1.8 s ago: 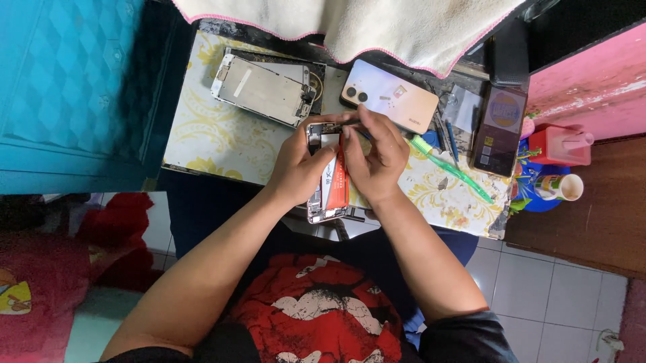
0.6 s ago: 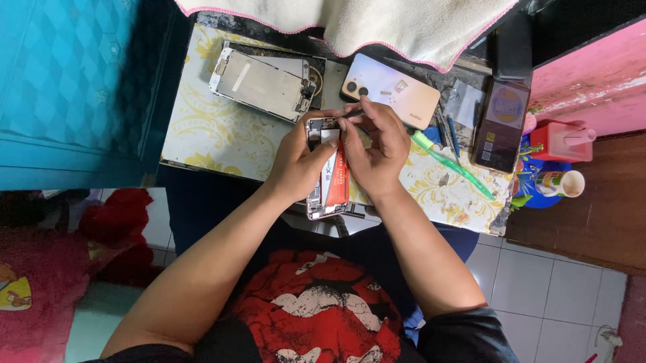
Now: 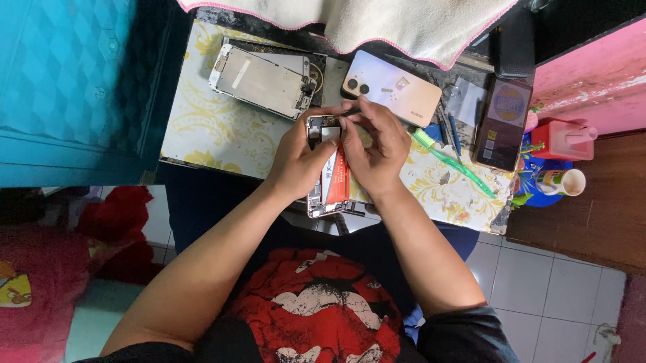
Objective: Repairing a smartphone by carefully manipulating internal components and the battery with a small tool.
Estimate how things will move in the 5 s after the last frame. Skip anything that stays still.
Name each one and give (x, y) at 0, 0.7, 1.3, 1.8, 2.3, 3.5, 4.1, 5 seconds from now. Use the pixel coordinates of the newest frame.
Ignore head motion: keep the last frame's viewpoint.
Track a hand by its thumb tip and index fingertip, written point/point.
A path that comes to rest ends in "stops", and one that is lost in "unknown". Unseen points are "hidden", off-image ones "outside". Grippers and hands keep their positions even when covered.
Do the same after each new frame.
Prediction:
right hand: (345, 121)/(361, 95) (349, 126)/(354, 116) (345, 124)/(351, 108) (350, 122)/(366, 99) (349, 121)/(366, 98) (346, 120)/(352, 106) (337, 111)/(358, 124) (334, 116)/(349, 121)

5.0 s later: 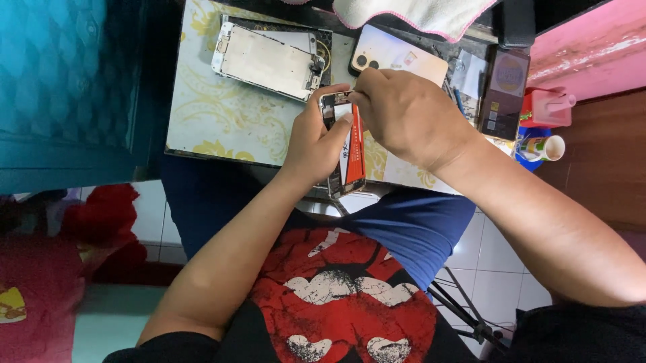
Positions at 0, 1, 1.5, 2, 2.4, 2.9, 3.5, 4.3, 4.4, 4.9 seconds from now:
small black precision screwdriver: hidden hidden hidden hidden hidden (386, 84) (395, 103) (394, 99) (390, 101) (382, 96)
left hand: (348, 116)/(350, 89) (348, 115)/(350, 88) (346, 118)/(348, 91) (346, 118)/(348, 92) (346, 118)/(349, 92) (351, 117)/(351, 93) (344, 90)/(357, 82) (347, 111)/(354, 84) stops
right hand: (354, 96)/(368, 100) (360, 94)/(370, 97) (348, 97)/(379, 101) (346, 96)/(369, 101) (349, 96)/(371, 102) (398, 79)/(392, 85) (401, 105)/(394, 94) (382, 99)/(417, 92) (382, 104)/(410, 96) (375, 99)/(399, 89)

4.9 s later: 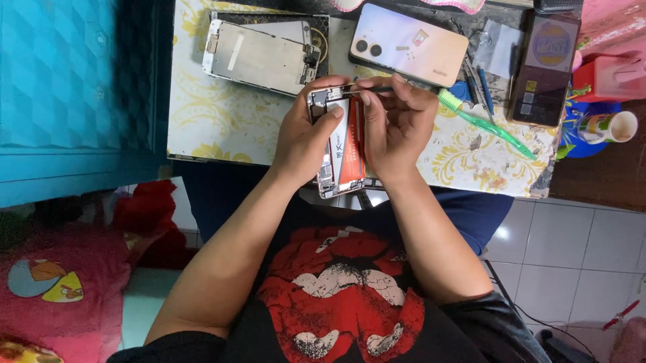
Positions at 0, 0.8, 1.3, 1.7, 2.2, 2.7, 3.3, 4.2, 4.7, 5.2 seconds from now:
opened smartphone with red and white battery: (337, 141) (339, 143) (339, 149) (341, 152) (343, 148) (341, 149) (340, 145) (336, 142) (337, 118) (349, 105)
small black precision screwdriver: (376, 90) (361, 84) (361, 89) (364, 92) (373, 84) (377, 85) (371, 89) (408, 71) (383, 85) (394, 82)
left hand: (337, 107)/(344, 77) (343, 110)/(346, 85) (340, 115)/(345, 93) (343, 117)/(348, 95) (346, 112)/(351, 91) (346, 112)/(349, 90) (344, 111)/(349, 86) (335, 108)/(340, 76) (335, 92)/(345, 61) (348, 81)/(363, 61)
right hand: (369, 93)/(394, 80) (359, 91)/(374, 89) (359, 96)/(377, 105) (357, 98)/(370, 93) (368, 91)/(382, 75) (372, 90)/(394, 66) (364, 93)/(379, 73) (402, 84)/(416, 79) (372, 97)/(381, 81) (382, 100)/(395, 87)

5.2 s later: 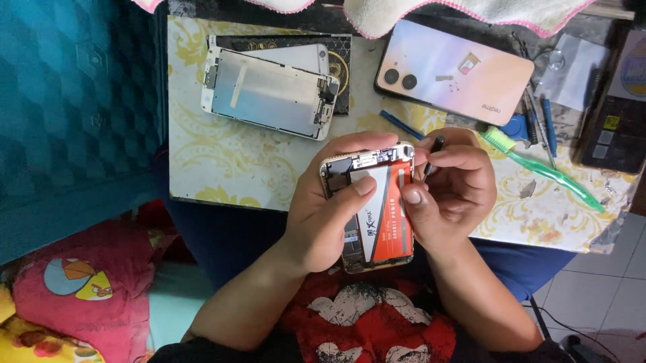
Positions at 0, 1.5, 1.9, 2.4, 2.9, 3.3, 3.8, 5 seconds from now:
small black precision screwdriver: (431, 159) (434, 161) (435, 161) (437, 164) (452, 162) (445, 172) (436, 164) (467, 158)
left hand: (369, 179)/(391, 141) (376, 181)/(383, 142) (375, 181)/(382, 143) (376, 182)/(382, 143) (376, 182)/(384, 141) (374, 184)/(379, 143) (371, 179)/(378, 140) (368, 193)/(379, 141)
right hand: (413, 183)/(432, 163) (430, 166)/(466, 170) (430, 166)/(465, 172) (432, 168)/(468, 177) (452, 166)/(489, 175) (444, 173)/(483, 183) (429, 166)/(463, 171) (480, 161)/(515, 163)

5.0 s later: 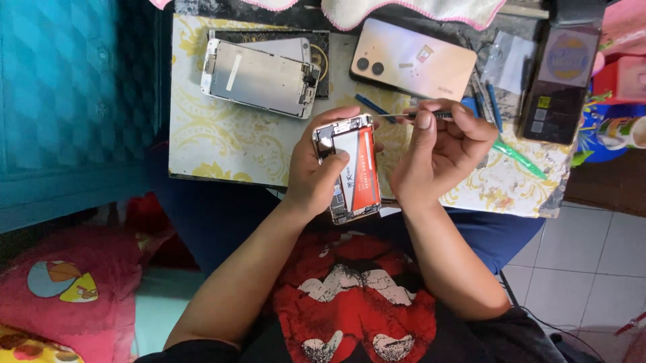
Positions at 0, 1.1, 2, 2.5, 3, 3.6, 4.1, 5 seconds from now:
small black precision screwdriver: (422, 115) (405, 126) (391, 124) (392, 122) (393, 120) (390, 114) (398, 116) (397, 114)
right hand: (431, 117)/(457, 116) (397, 128)/(420, 132) (388, 128)/(400, 119) (385, 119)/(401, 112) (382, 124)/(399, 119) (384, 123)/(398, 105) (391, 121)/(405, 105) (386, 119)/(414, 100)

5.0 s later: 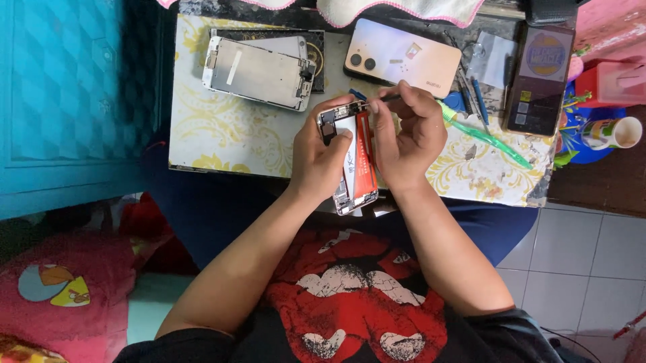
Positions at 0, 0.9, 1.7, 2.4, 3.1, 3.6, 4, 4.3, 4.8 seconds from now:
opened smartphone with red and white battery: (349, 157) (348, 157) (344, 159) (348, 156) (346, 159) (338, 160) (330, 160) stops
small black precision screwdriver: (387, 99) (396, 95) (369, 92) (396, 74) (418, 83) (437, 91) (373, 131) (378, 132) (365, 125)
left hand: (344, 130)/(349, 94) (343, 129)/(348, 92) (336, 139)/(344, 103) (337, 136)/(347, 100) (338, 135)/(348, 101) (338, 137)/(342, 104) (333, 143)/(341, 92) (328, 149)/(342, 89) (321, 157)/(337, 85)
right hand: (377, 104)/(402, 84) (390, 98)/(423, 85) (359, 105)/(358, 103) (382, 98)/(386, 94) (416, 65)/(416, 67) (427, 97)/(453, 69) (380, 138)/(381, 124) (380, 137)/(378, 123) (377, 129)/(369, 123)

